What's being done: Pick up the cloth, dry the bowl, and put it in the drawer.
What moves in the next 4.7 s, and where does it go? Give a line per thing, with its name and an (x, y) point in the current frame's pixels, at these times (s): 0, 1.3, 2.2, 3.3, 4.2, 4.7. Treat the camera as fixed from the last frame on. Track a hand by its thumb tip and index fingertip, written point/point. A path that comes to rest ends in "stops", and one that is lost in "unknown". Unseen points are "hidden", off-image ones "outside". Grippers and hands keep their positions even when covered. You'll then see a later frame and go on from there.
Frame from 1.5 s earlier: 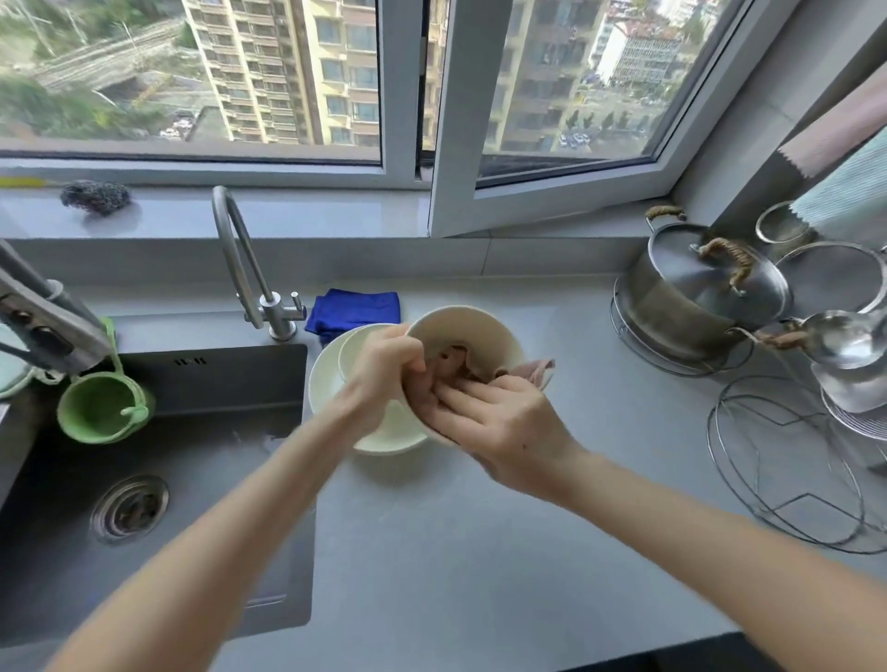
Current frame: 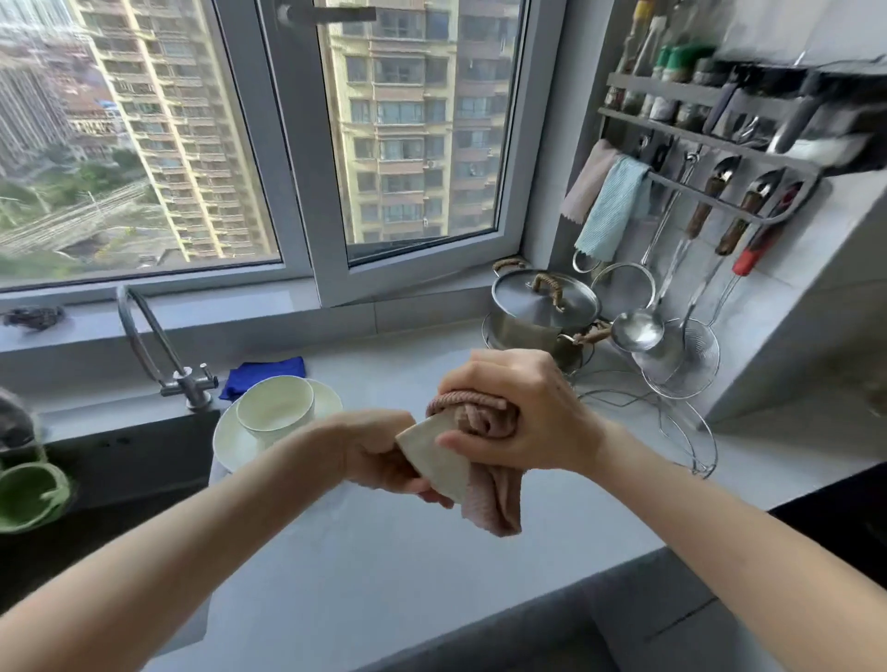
pink cloth: (488, 457) outside hidden hidden hidden hidden
cream bowl: (443, 450) outside hidden hidden hidden hidden
left hand: (425, 467)/(445, 481) outside unknown
right hand: (435, 425)/(437, 387) outside unknown

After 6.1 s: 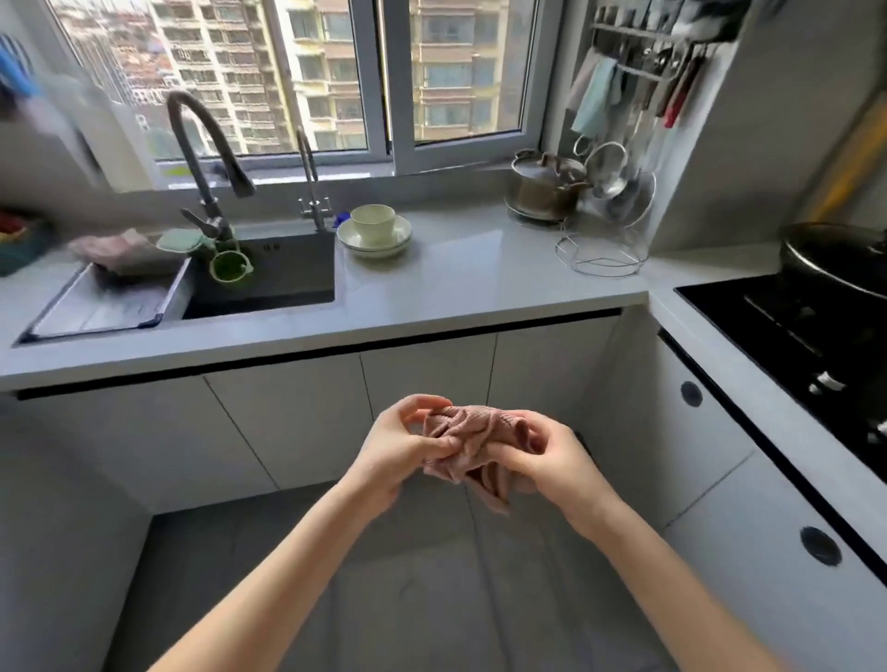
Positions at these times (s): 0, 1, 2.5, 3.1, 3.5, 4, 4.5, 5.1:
pink cloth: (475, 446) (417, 225) (361, 192) (369, 205) (370, 197) (370, 191) (371, 187) (405, 152)
cream bowl: (373, 223) (373, 223) (365, 200) (368, 203) (380, 184) (378, 182) (381, 179) (386, 173)
left hand: (457, 452)/(452, 411) (365, 219)/(362, 223) (357, 169)/(362, 196) (369, 169)/(376, 194) (364, 183)/(371, 184) (365, 179)/(373, 170) (366, 177)/(376, 175) (370, 162)/(375, 168)
right hand: (484, 448)/(484, 422) (418, 217)/(424, 203) (358, 193)/(351, 187) (378, 206)/(356, 202) (370, 193)/(360, 188) (374, 189)/(363, 192) (373, 186)/(362, 178) (396, 168)/(387, 160)

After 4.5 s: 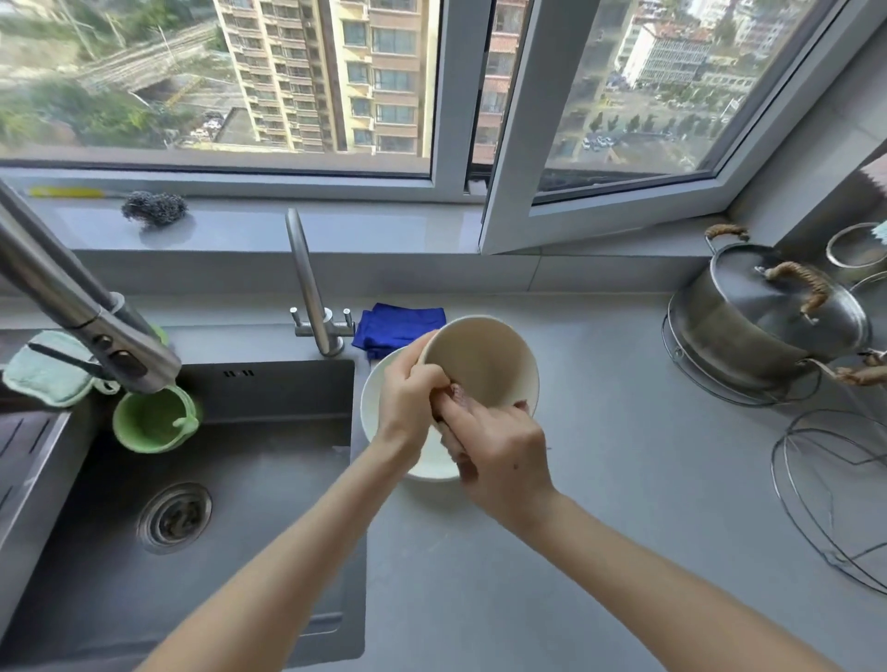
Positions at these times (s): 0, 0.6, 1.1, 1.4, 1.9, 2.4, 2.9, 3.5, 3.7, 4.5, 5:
pink cloth: (455, 416) (579, 388) (499, 380) (473, 356) (479, 326) (556, 335) (832, 575) hidden hidden hidden hidden
cream bowl: (478, 374) (507, 410) (466, 385) (466, 384) (471, 372) (488, 324) (719, 526) hidden hidden hidden hidden
left hand: (446, 387)/(467, 362) (469, 384)/(475, 377) (465, 382)/(484, 374) (463, 382)/(482, 356) (487, 368)/(493, 342) (476, 310)/(502, 308) (690, 494)/(698, 453) unknown
right hand: (461, 411)/(434, 382) (548, 436)/(521, 393) (484, 399)/(491, 327) (458, 361)/(443, 318) (466, 319)/(451, 298) (530, 328)/(575, 301) (886, 518)/(810, 475) unknown

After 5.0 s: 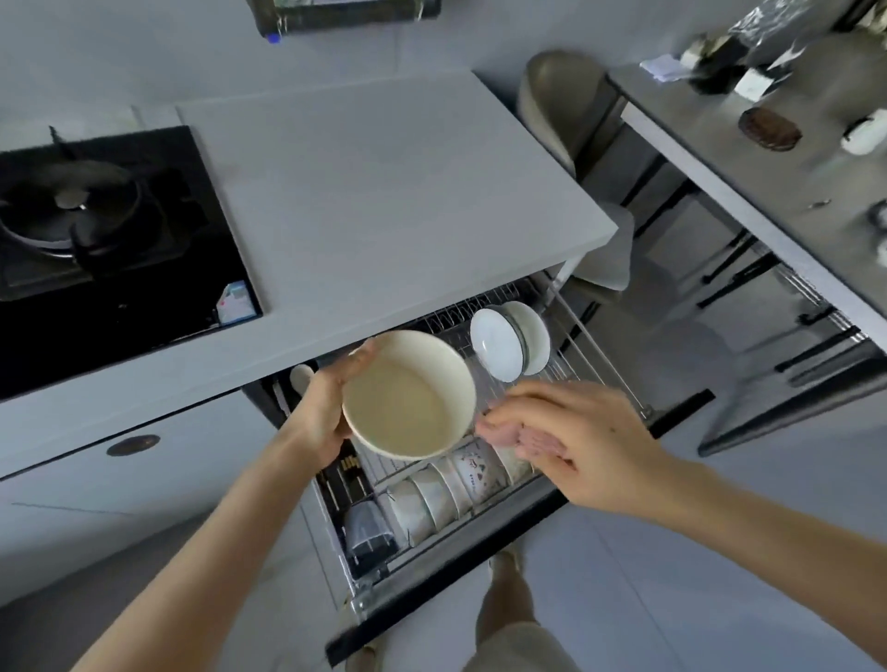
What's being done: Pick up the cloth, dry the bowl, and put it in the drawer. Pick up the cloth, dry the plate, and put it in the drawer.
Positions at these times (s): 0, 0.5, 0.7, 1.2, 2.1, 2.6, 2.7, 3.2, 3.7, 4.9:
pink cloth: (520, 436) (603, 366) (624, 365) (610, 408) (556, 410) (269, 660) outside hidden hidden hidden
cream bowl: (409, 395) (538, 329) (561, 337) (569, 394) hidden hidden hidden hidden hidden hidden
left hand: (379, 342)/(399, 350) (505, 314)/(510, 319) (516, 317)/(511, 318) (467, 369)/(471, 369) (454, 411)/(454, 413) outside/(248, 609) outside unknown
right hand: (516, 448)/(483, 423) (595, 321)/(548, 336) (584, 339)/(568, 321) (560, 394)/(568, 371) (504, 386)/(504, 368) outside/(136, 618) outside unknown

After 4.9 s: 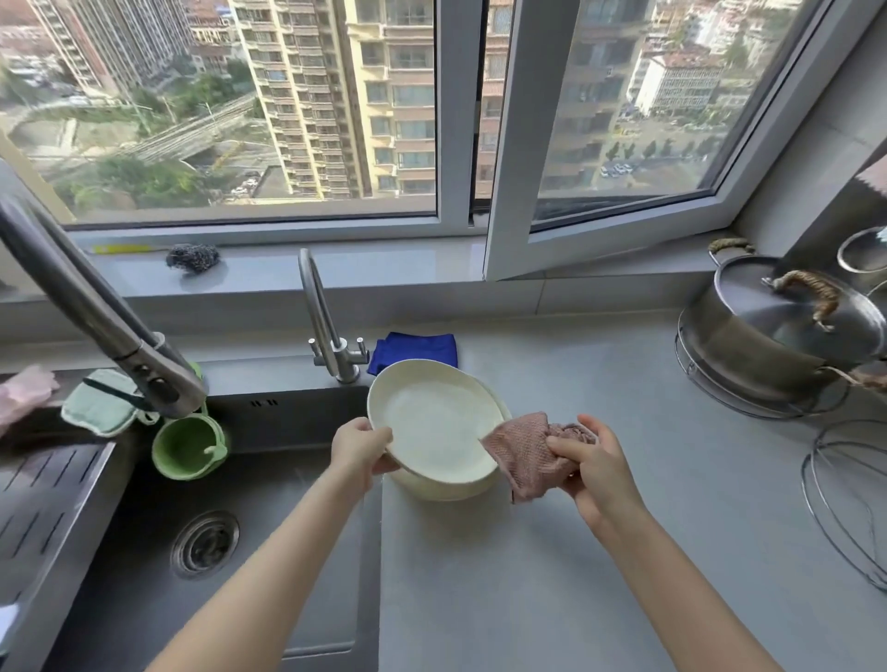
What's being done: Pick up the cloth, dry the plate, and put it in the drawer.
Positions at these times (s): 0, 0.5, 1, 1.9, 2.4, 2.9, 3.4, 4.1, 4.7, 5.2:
pink cloth: (534, 453) (526, 427) (480, 371) (533, 332) (531, 400) (556, 396) (536, 451) (476, 430) (456, 434) (538, 535)
cream dimpled plate: (437, 421) (432, 409) (478, 404) (496, 391) (496, 347) (495, 453) (494, 407) (520, 450) (519, 436) (498, 455)
left hand: (382, 443)/(383, 436) (412, 366)/(404, 350) (437, 334)/(451, 349) (475, 301)/(495, 295) (428, 310)/(434, 289) (476, 338)/(479, 377) (414, 342)/(434, 371) (432, 363)/(459, 405) (436, 354)/(459, 396) (439, 385)/(449, 416)
right hand: (545, 442)/(567, 412) (532, 423)/(554, 386) (485, 348)/(510, 331) (492, 327)/(531, 235) (515, 366)/(566, 350) (530, 402)/(531, 336) (531, 429)/(591, 400) (427, 435)/(462, 372) (401, 466)/(419, 386) (537, 535)/(513, 512)

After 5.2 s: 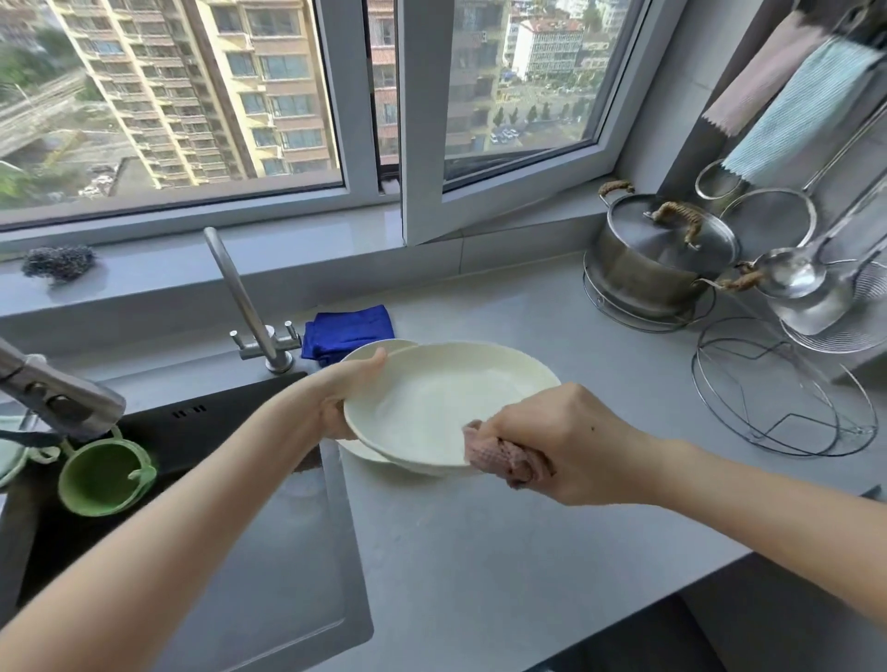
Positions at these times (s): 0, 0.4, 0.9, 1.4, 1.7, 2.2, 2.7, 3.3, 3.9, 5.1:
pink cloth: (504, 454) (548, 362) (523, 305) (546, 324) (556, 311) (470, 308) (461, 239) (482, 299) (610, 310) hidden
cream dimpled plate: (452, 405) (483, 410) (463, 402) (457, 344) (460, 339) (466, 377) (483, 343) (489, 312) (480, 308) outside
left hand: (385, 349)/(399, 378) (430, 321)/(446, 387) (457, 383)/(463, 376) (437, 340)/(443, 332) (395, 325)/(432, 320) (450, 395)/(451, 365) (458, 341)/(459, 310) (465, 284)/(474, 293) (419, 338)/(451, 293) outside
right hand: (503, 456)/(479, 440) (530, 425)/(523, 372) (487, 313)/(500, 265) (557, 278)/(533, 272) (544, 255)/(539, 263) (431, 286)/(427, 264) (431, 268)/(427, 232) (416, 326)/(436, 276) (609, 237)/(594, 243) unknown

